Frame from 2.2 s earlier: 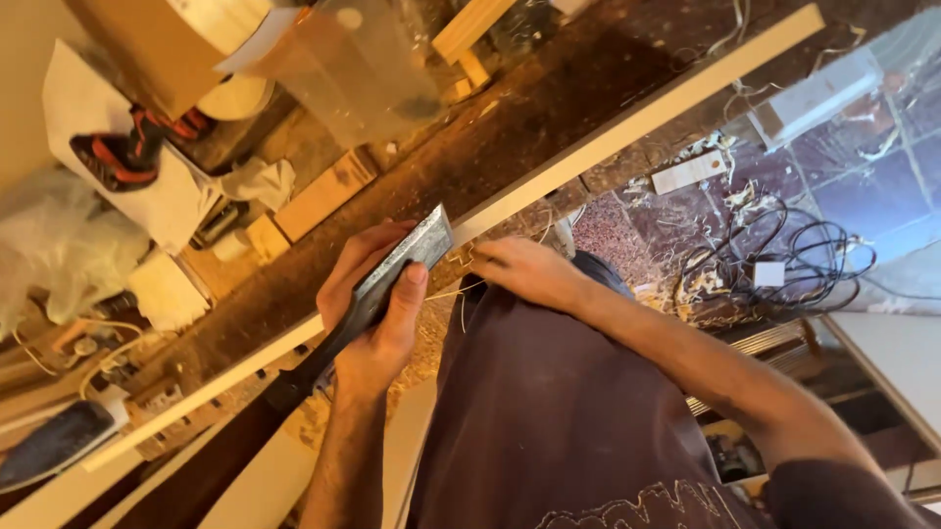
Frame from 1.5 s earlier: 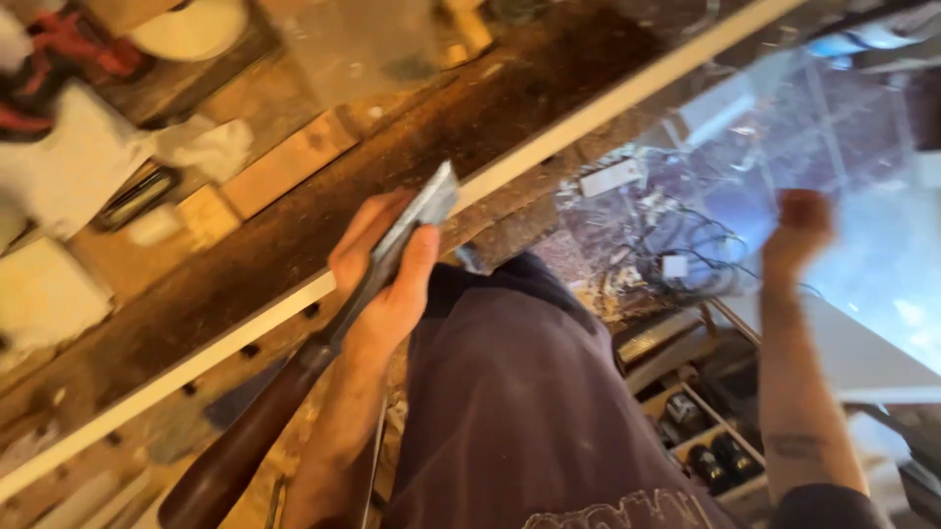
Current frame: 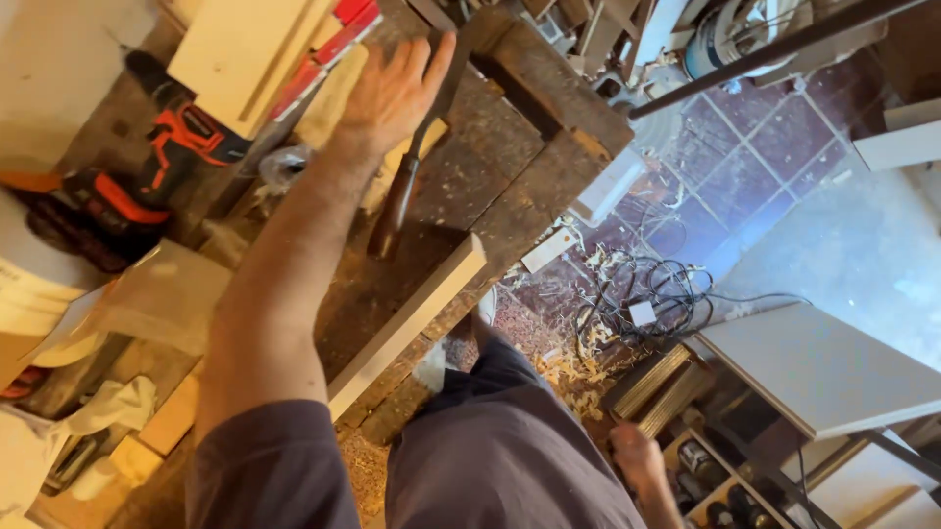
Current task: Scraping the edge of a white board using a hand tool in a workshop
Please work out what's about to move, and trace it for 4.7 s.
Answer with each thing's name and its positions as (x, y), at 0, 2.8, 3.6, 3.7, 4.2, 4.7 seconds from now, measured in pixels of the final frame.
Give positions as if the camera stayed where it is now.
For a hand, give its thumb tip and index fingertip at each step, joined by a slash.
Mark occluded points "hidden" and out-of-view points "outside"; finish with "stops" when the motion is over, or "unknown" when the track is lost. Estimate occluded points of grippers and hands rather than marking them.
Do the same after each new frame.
white laminated board: (346, 389) outside outside outside (493, 522) outside
left hand: (409, 96)/(451, 34) outside outside outside (571, 505)/(574, 510) outside
right hand: (616, 444)/(618, 427) outside outside outside outside outside

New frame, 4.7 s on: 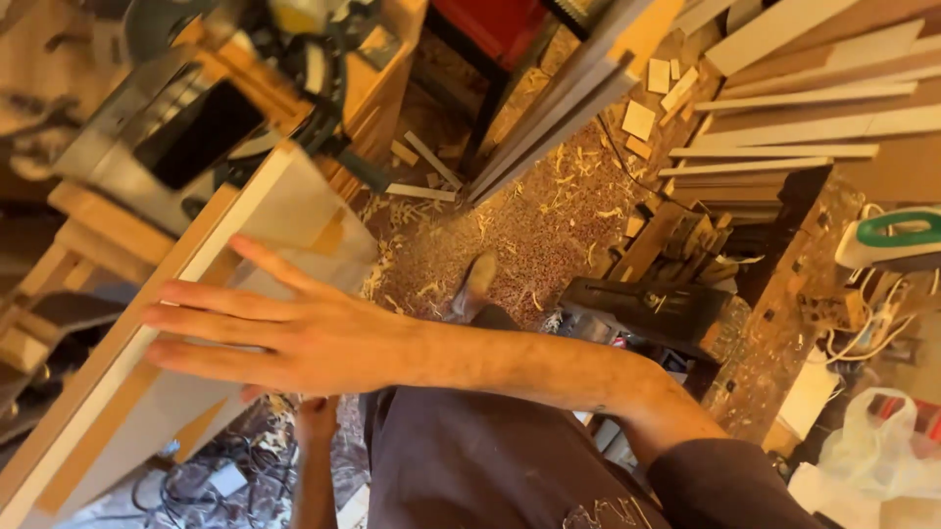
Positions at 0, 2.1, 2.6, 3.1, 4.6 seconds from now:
white laminated board: (566, 125) (845, 464) outside outside outside
left hand: (347, 380)/(346, 388) (795, 353)/(807, 333) outside outside outside

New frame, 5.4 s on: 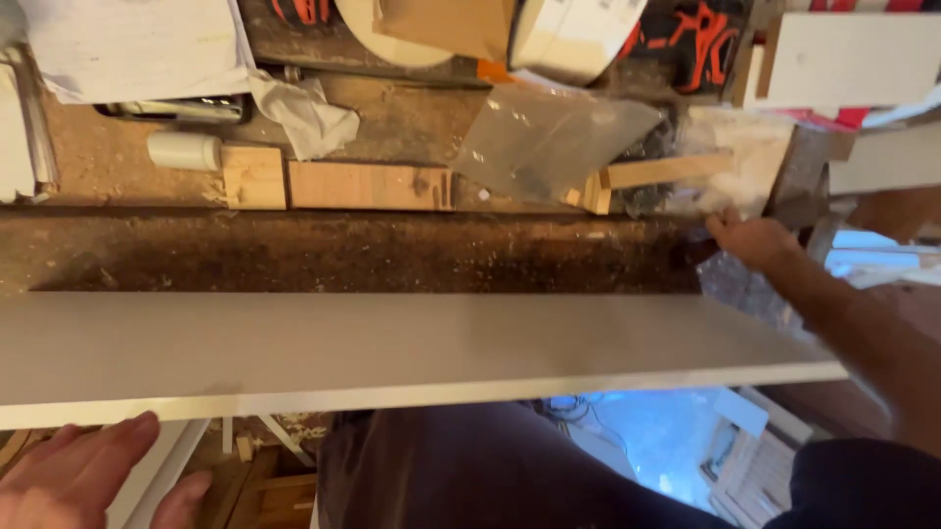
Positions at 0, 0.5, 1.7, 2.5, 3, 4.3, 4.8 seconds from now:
chisel with dark wooden handle: (750, 232) (649, 411) outside outside outside (310, 458) (337, 462)
white laminated board: (397, 353) (397, 353) (351, 323) (380, 330) (497, 271) (497, 271) (529, 285)
long curly white edge-banding shaving: hidden hidden hidden outside (102, 271) (444, 260) (440, 271)
left hand: (197, 483)/(146, 418) outside outside outside outside/(24, 402) (526, 441)/(470, 420) (528, 437)/(494, 398)
right hand: (736, 250)/(717, 227) (605, 354)/(625, 355) (178, 385)/(218, 349) (139, 394)/(179, 352) (349, 379)/(414, 330) (648, 374)/(746, 374) unknown

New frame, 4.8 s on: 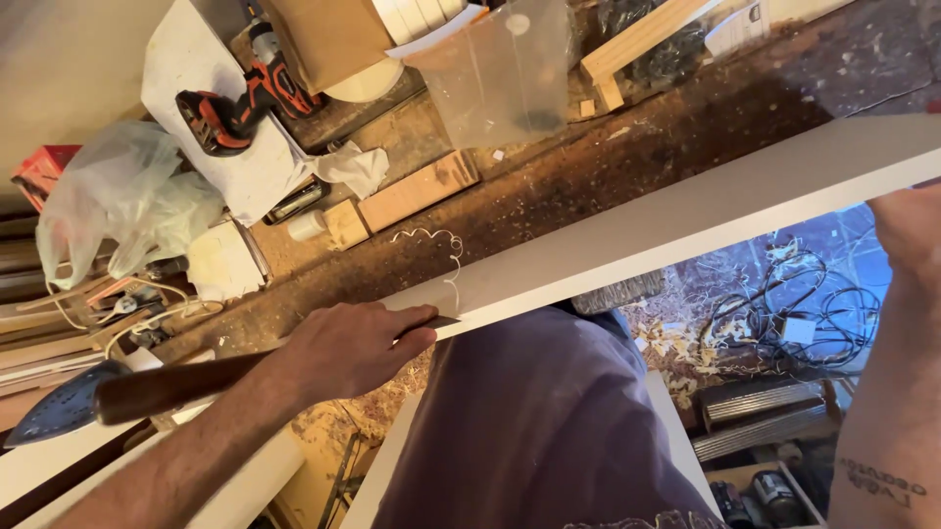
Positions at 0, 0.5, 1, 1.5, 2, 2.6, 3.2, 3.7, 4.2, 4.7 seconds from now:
chisel with dark wooden handle: (294, 357) (396, 320) (719, 196) (902, 60) outside outside outside outside (758, 131) (407, 234)
white laminated board: (675, 221) (675, 223) (555, 247) (525, 246) (539, 263) (546, 289) (544, 273) (545, 266) (537, 258) (537, 258)
long curly white edge-banding shaving: (445, 240) (515, 214) (670, 155) (710, 206) (773, 155) (773, 155) (773, 155) (773, 155) (758, 140) hidden
left hand: (425, 326)/(438, 312) (545, 289)/(519, 306) (851, 191)/(764, 227) outside outside outside outside outside (816, 157)/(769, 109) (440, 257)/(405, 194)

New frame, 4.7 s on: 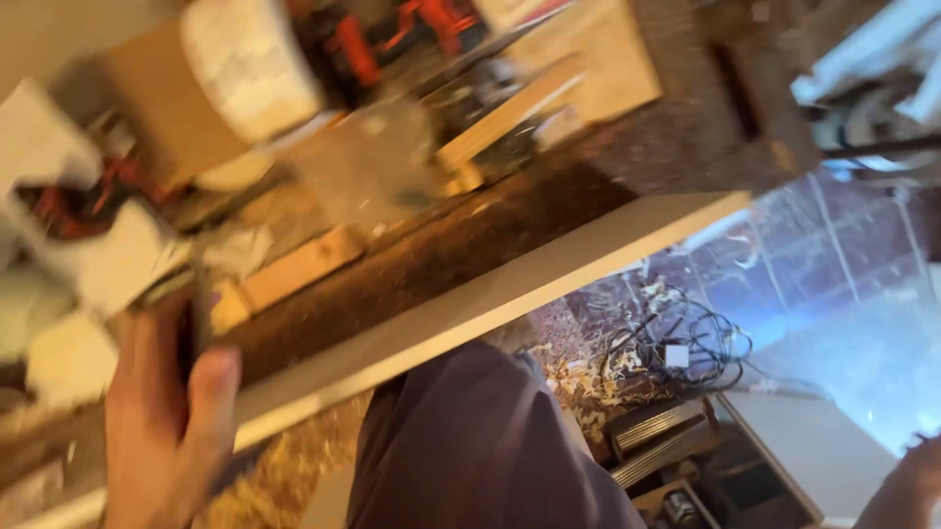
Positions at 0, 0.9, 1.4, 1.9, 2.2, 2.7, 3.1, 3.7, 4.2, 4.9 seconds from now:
chisel with dark wooden handle: (196, 331) outside outside outside outside outside outside outside outside outside
white laminated board: (426, 326) (426, 326) (357, 327) (294, 365) (258, 387) (168, 447) (168, 447) (168, 447) (161, 440) (187, 430)
left hand: (223, 352)/(202, 289) outside outside outside outside outside outside outside outside outside
right hand: (930, 417)/(918, 418) outside outside outside outside outside outside outside outside outside

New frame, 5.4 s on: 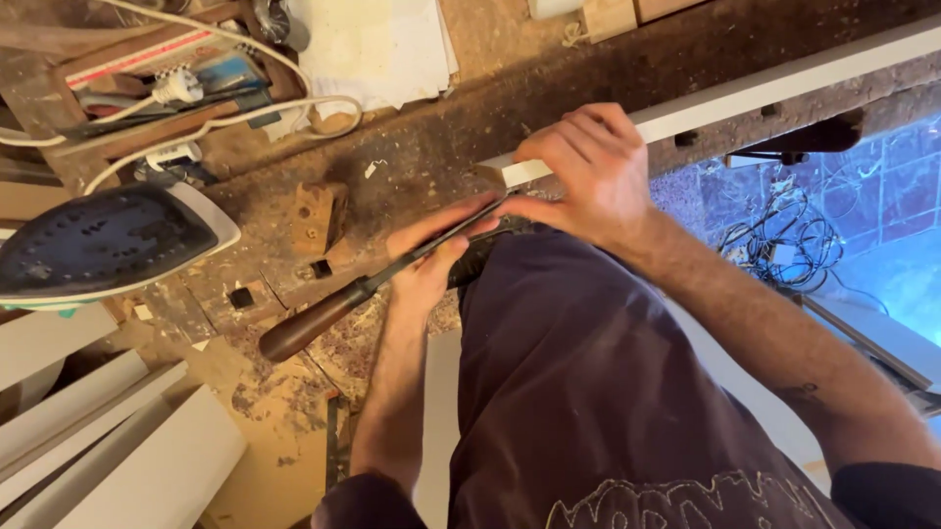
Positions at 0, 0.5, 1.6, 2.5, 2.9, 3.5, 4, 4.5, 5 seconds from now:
chisel with dark wooden handle: (375, 279) (376, 267) (348, 300) (434, 298) (491, 304) (573, 291) (601, 286) (619, 262) (651, 243)
white laminated board: (735, 98) (735, 98) (730, 98) (741, 96) (726, 99) (733, 96) (714, 101) (730, 101) (725, 95)
left hand: (468, 237)/(479, 208) (470, 229)/(478, 201) (471, 244)/(482, 219) (547, 214)/(554, 186) (594, 225)/(581, 173) (652, 199)/(645, 152) (660, 172)/(662, 141) (670, 172)/(672, 126) (700, 139)/(701, 111)
right hand: (490, 203)/(519, 159) (490, 192)/(516, 160) (498, 197)/(525, 158) (586, 188)/(618, 117) (587, 181)/(630, 122) (621, 175)/(635, 119) (803, 96)/(825, 55) (807, 87)/(837, 43) (807, 77)/(830, 40)

